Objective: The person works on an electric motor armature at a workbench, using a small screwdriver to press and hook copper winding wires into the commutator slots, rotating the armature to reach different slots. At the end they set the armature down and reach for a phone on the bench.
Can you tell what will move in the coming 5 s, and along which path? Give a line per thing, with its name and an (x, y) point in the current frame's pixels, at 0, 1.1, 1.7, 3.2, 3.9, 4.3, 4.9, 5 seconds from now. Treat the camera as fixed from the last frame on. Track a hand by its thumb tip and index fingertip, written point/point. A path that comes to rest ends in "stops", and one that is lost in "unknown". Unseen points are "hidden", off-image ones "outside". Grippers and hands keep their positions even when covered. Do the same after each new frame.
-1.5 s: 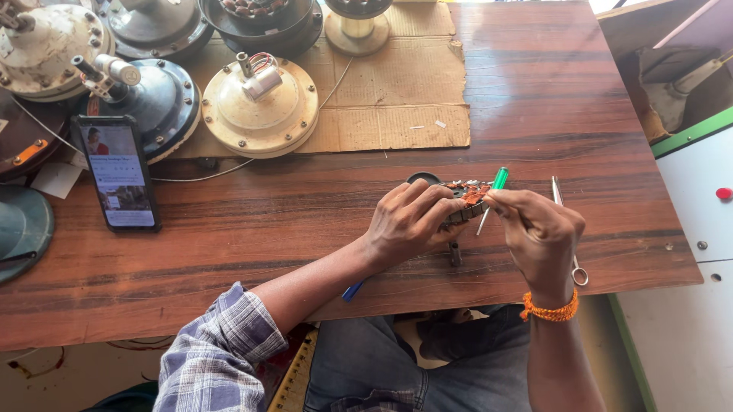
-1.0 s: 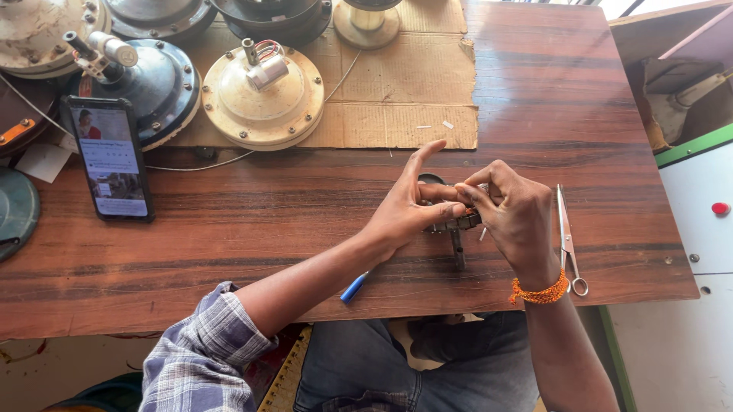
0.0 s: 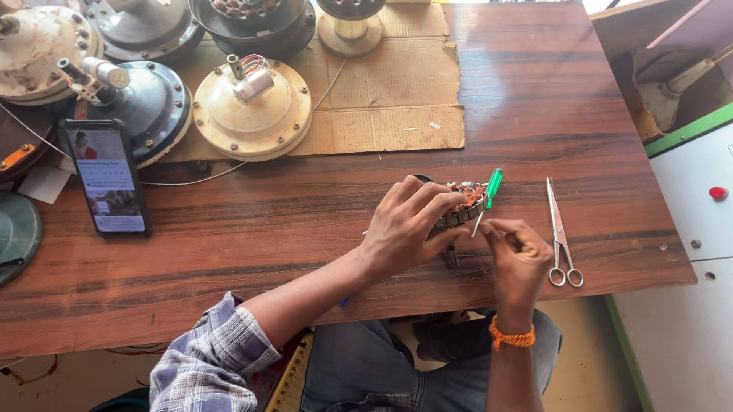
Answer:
left hand: (468, 237)/(463, 199) (456, 204)/(432, 138) (447, 221)/(457, 177) (458, 207)/(452, 142) (440, 215)/(446, 201) (476, 235)/(467, 194) (471, 219)/(458, 201) (471, 222)/(457, 201)
right hand: (485, 225)/(488, 224) (451, 192)/(458, 187) (456, 237)/(463, 247) (470, 203)/(477, 200) (449, 243)/(454, 249) (484, 229)/(487, 229) (476, 193)/(477, 187) (474, 195)/(474, 188)

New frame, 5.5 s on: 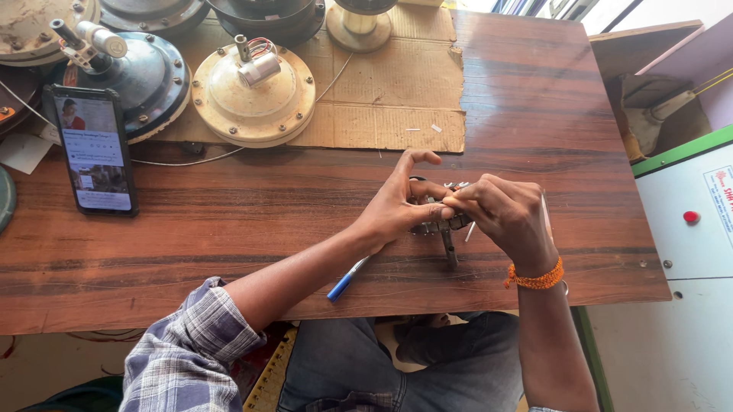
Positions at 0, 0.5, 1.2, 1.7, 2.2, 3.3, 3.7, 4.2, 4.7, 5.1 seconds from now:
left hand: (451, 214)/(439, 163) (439, 214)/(450, 173) (373, 207)/(413, 167) (401, 226)/(416, 187) (397, 210)/(423, 188) (460, 234)/(453, 210) (456, 214)/(438, 165) (463, 209)/(441, 134) (445, 212)/(461, 155) (440, 210)/(456, 163)
right hand: (452, 195)/(463, 196) (450, 235)/(457, 246) (466, 221)/(471, 184) (455, 217)/(466, 190) (468, 217)/(478, 189) (478, 213)/(481, 209) (465, 194)/(472, 190) (455, 195)/(467, 192) (468, 231)/(473, 228) (452, 244)/(457, 243)

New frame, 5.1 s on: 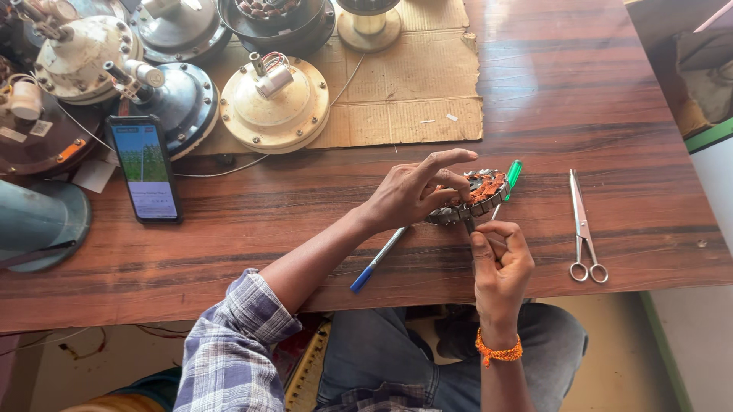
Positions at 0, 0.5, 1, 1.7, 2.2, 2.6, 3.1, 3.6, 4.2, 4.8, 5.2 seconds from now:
left hand: (459, 199)/(470, 149) (474, 227)/(472, 194) (447, 221)/(458, 194) (461, 209)/(461, 145) (463, 192)/(452, 113) (449, 192)/(467, 126) (443, 188)/(458, 127) (476, 219)/(473, 189) (482, 223)/(472, 188) (472, 201)/(478, 137) (470, 204)/(484, 164)
right hand: (474, 233)/(481, 232) (498, 230)/(499, 227) (518, 196)/(520, 190) (466, 173)/(472, 167) (454, 172)/(463, 169) (458, 221)/(466, 228) (446, 238)/(450, 244) (505, 222)/(503, 216) (481, 176)/(485, 168) (477, 204)/(486, 207) (484, 224)/(491, 236)

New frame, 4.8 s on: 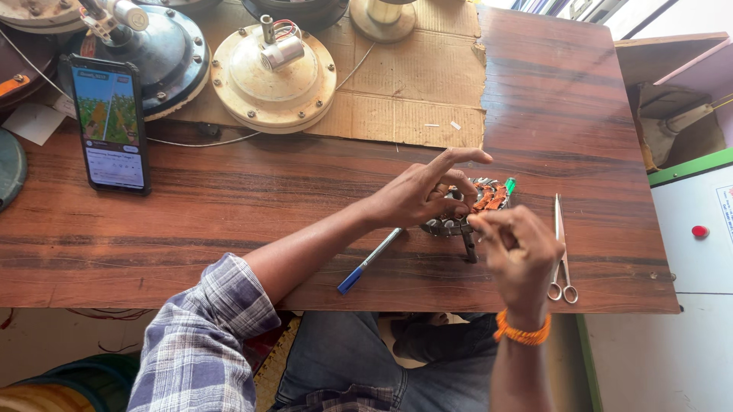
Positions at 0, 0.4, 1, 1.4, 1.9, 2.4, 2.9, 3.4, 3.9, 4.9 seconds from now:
left hand: (469, 212)/(486, 150) (466, 215)/(488, 178) (457, 223)/(481, 197) (451, 222)/(477, 198) (469, 192)/(455, 131) (456, 198)/(481, 140) (472, 226)/(476, 193) (472, 224)/(469, 200) (475, 203)/(472, 138) (481, 226)/(477, 201)
right hand: (475, 216)/(483, 220) (472, 235)/(477, 248) (508, 230)/(513, 229) (504, 188)/(511, 187) (471, 175)/(478, 173) (457, 226)/(460, 233) (491, 228)/(494, 225) (491, 187)/(498, 188) (473, 192)/(477, 190) (510, 210)/(518, 214)

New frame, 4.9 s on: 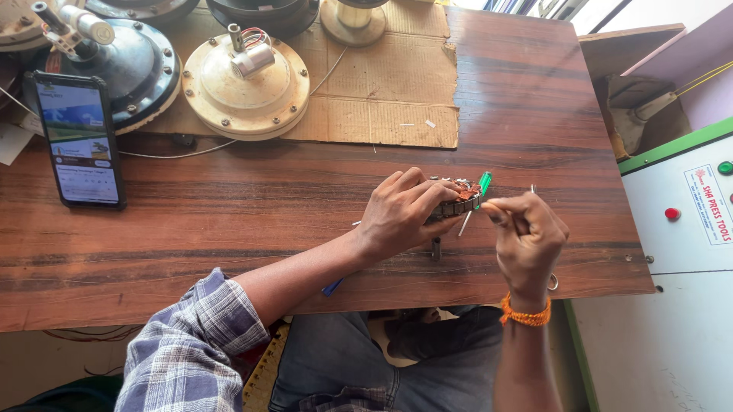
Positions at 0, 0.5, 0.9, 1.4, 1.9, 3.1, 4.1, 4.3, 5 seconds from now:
left hand: (460, 219)/(453, 195) (453, 195)/(437, 144) (439, 195)/(454, 148) (434, 198)/(441, 185) (431, 199)/(435, 187) (449, 219)/(453, 192) (435, 192)/(455, 151) (432, 191)/(455, 153) (457, 217)/(456, 191)
right hand: (487, 202)/(494, 205) (455, 175)/(460, 173) (447, 208)/(454, 210) (447, 227)/(450, 237) (457, 240)/(453, 235) (467, 185)/(468, 179) (440, 216)/(440, 225) (435, 216)/(437, 222) (484, 212)/(488, 211)

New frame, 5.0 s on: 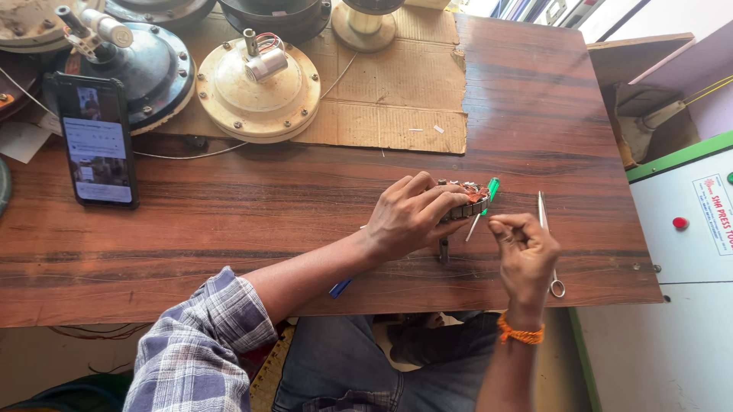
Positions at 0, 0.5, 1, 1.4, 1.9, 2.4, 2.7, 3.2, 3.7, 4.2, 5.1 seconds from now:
left hand: (464, 222)/(464, 197) (468, 221)/(461, 198) (460, 200)/(448, 155) (440, 204)/(455, 172) (442, 216)/(450, 180) (455, 224)/(454, 202) (461, 224)/(456, 201) (463, 204)/(451, 139) (447, 210)/(467, 168) (469, 232)/(472, 184) (465, 216)/(453, 150)
right hand: (492, 218)/(495, 218) (473, 190)/(480, 187) (464, 173)/(467, 173) (453, 217)/(457, 224) (444, 229)/(445, 235) (488, 219)/(493, 220) (470, 196)/(479, 196) (456, 184)/(465, 183) (456, 230)/(460, 240) (467, 234)/(462, 233) (467, 184)/(474, 182)

